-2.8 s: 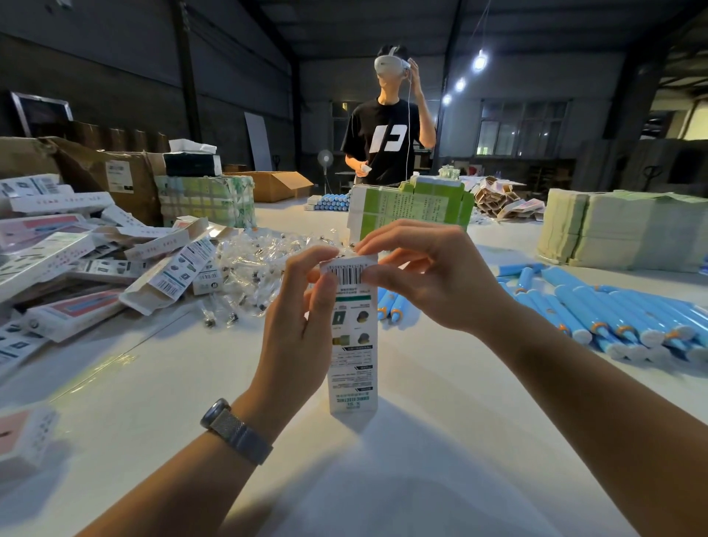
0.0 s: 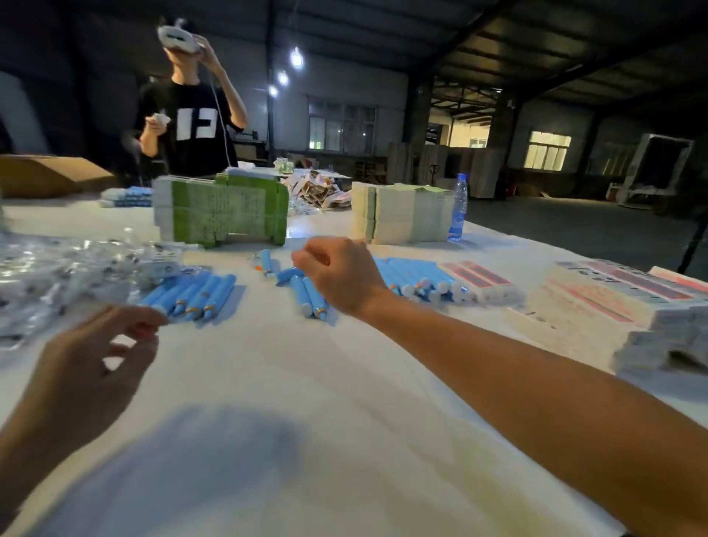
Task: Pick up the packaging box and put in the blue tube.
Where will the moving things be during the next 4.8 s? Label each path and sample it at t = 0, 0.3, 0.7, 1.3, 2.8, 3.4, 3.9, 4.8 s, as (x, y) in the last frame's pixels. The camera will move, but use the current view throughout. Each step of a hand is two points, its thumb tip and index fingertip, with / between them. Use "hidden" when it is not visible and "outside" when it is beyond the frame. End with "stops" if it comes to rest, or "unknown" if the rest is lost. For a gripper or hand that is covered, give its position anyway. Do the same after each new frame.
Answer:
blue tube: (220, 296) (220, 296) (220, 296) (220, 296) (228, 287) (193, 244) (167, 199) hidden

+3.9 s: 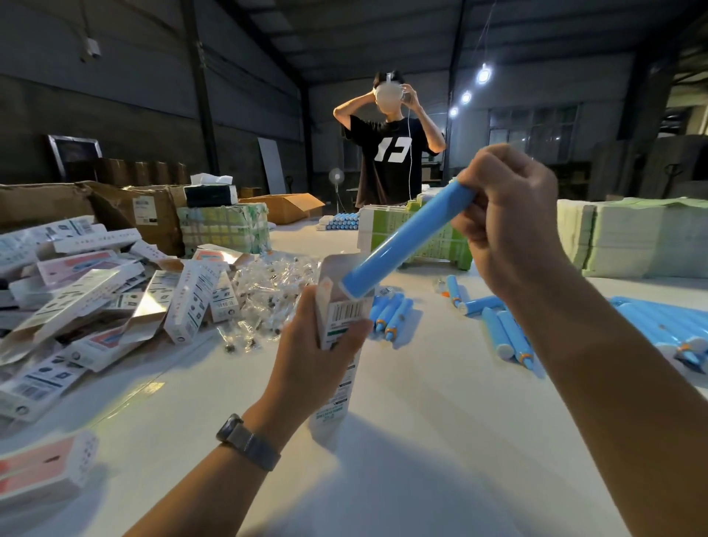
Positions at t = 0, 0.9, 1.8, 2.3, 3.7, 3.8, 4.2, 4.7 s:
white toothbrush packaging box: (338, 349) (281, 353) (124, 312) (130, 289) (298, 362) (305, 367) (318, 375) (326, 374)
left hand: (365, 322)/(340, 305) (352, 313)/(330, 308) (288, 292)/(253, 288) (293, 290)/(261, 286) (355, 312)/(334, 301) (345, 311)/(339, 296) (327, 301)/(316, 278) (319, 299)/(320, 292)
right hand: (457, 179)/(476, 179) (339, 255)/(349, 259) (290, 313)/(289, 314) (298, 303)/(294, 296) (357, 285)/(338, 271) (357, 290)/(349, 258) (356, 286)/(358, 270) (353, 293)/(352, 284)

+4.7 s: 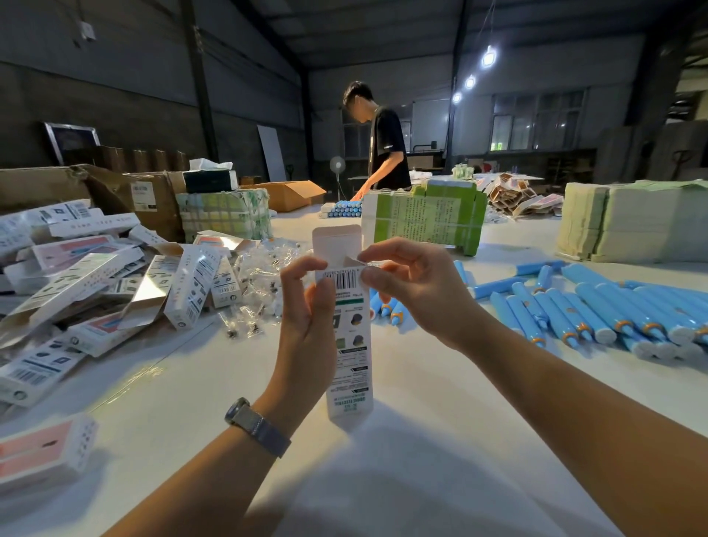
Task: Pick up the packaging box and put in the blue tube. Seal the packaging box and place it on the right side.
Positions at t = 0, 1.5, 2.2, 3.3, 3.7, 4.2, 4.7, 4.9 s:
white toothbrush packaging box: (350, 335) (353, 347) (354, 344) (352, 346) (353, 346) (365, 336) hidden hidden
left hand: (325, 278)/(325, 272) (328, 276)/(327, 274) (331, 282)/(329, 264) (327, 279)/(330, 275) (329, 280)/(332, 277) (364, 321)/(343, 246) unknown
right hand: (360, 273)/(360, 264) (351, 274)/(356, 271) (352, 263)/(346, 262) (356, 279)/(352, 267) (357, 280)/(351, 269) (346, 286)/(356, 241) unknown

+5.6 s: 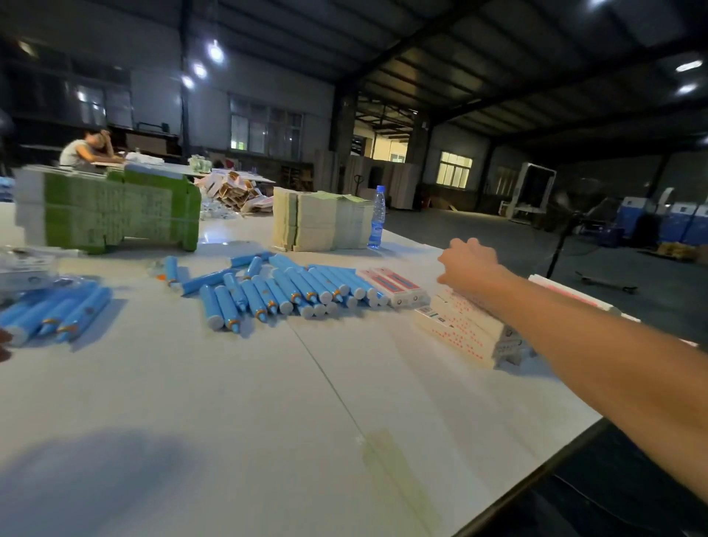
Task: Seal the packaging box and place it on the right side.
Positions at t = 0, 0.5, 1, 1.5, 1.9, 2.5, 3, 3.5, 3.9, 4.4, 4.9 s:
blue tube: (210, 307) (210, 307) (210, 307) (210, 307) (210, 307) (210, 307) (203, 299) (198, 328) (112, 239) (45, 150) hidden

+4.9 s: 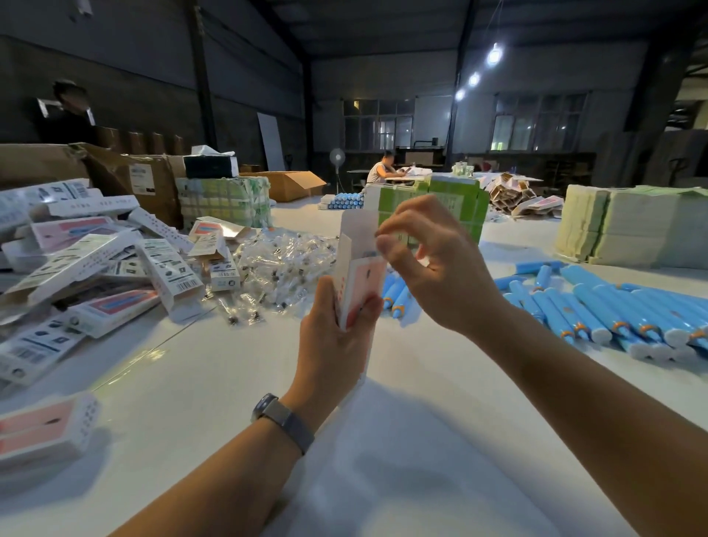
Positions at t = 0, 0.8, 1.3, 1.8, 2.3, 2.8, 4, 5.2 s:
pink and white toothbrush box: (358, 297) (265, 268) (350, 298) (387, 297) (380, 300) (386, 322) (380, 334) (378, 340)
brush head in clear wrapper: hidden hidden (395, 203) (412, 230) hidden hidden hidden hidden
left hand: (378, 294)/(351, 291) (285, 270)/(258, 279) (371, 296)/(351, 288) (402, 312)/(383, 299) (405, 303)/(377, 299) (387, 299)/(384, 281) (363, 284)/(365, 253) (353, 277)/(359, 268)
right hand: (381, 236)/(380, 238) (284, 300)/(284, 296) (408, 196)/(424, 154) (417, 204)/(410, 164) (394, 249)/(396, 248) (394, 276)/(400, 236) (379, 278)/(386, 234) (371, 271)/(372, 264)

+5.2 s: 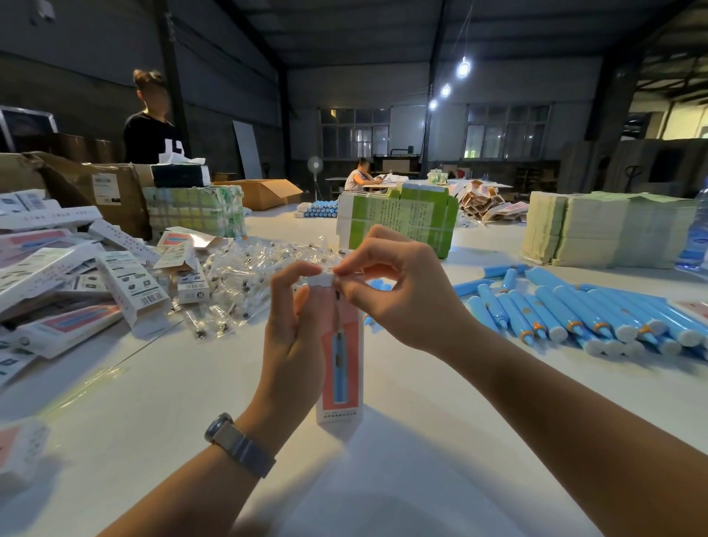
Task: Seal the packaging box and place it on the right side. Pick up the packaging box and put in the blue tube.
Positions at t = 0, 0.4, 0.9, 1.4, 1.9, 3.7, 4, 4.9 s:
pink and white toothbrush box: (340, 349) (339, 345) (342, 344) (340, 345) (339, 345) hidden outside hidden
left hand: (316, 287)/(321, 277) (318, 288)/(320, 263) (322, 290)/(331, 253) (323, 289)/(333, 261) (318, 289)/(326, 275) unknown
right hand: (333, 280)/(334, 273) (333, 273)/(329, 266) (343, 262)/(341, 262) (352, 263)/(343, 267) (348, 288)/(349, 265) unknown

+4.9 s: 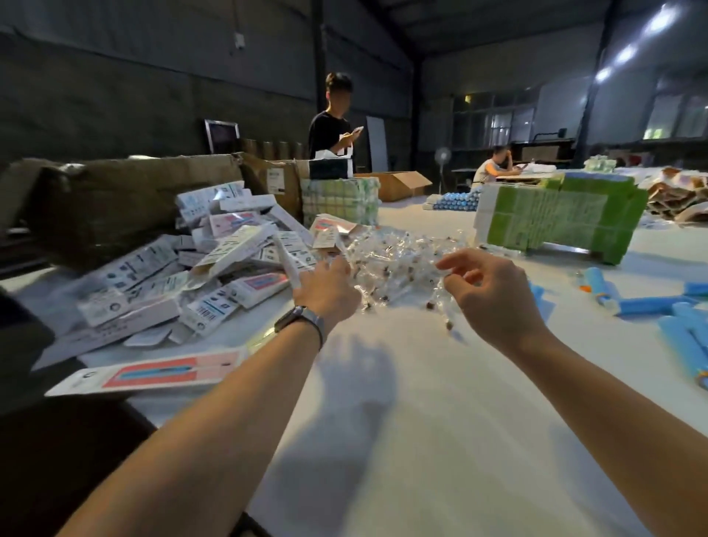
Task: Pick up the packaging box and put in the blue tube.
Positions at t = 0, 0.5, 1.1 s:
white toothbrush packaging box: (297, 257) (308, 253) (454, 284)
left hand: (346, 291)/(348, 273) (312, 282)/(316, 277) (434, 227)/(460, 211)
right hand: (448, 277)/(435, 268) (444, 274)/(429, 265) (431, 303)/(438, 256)

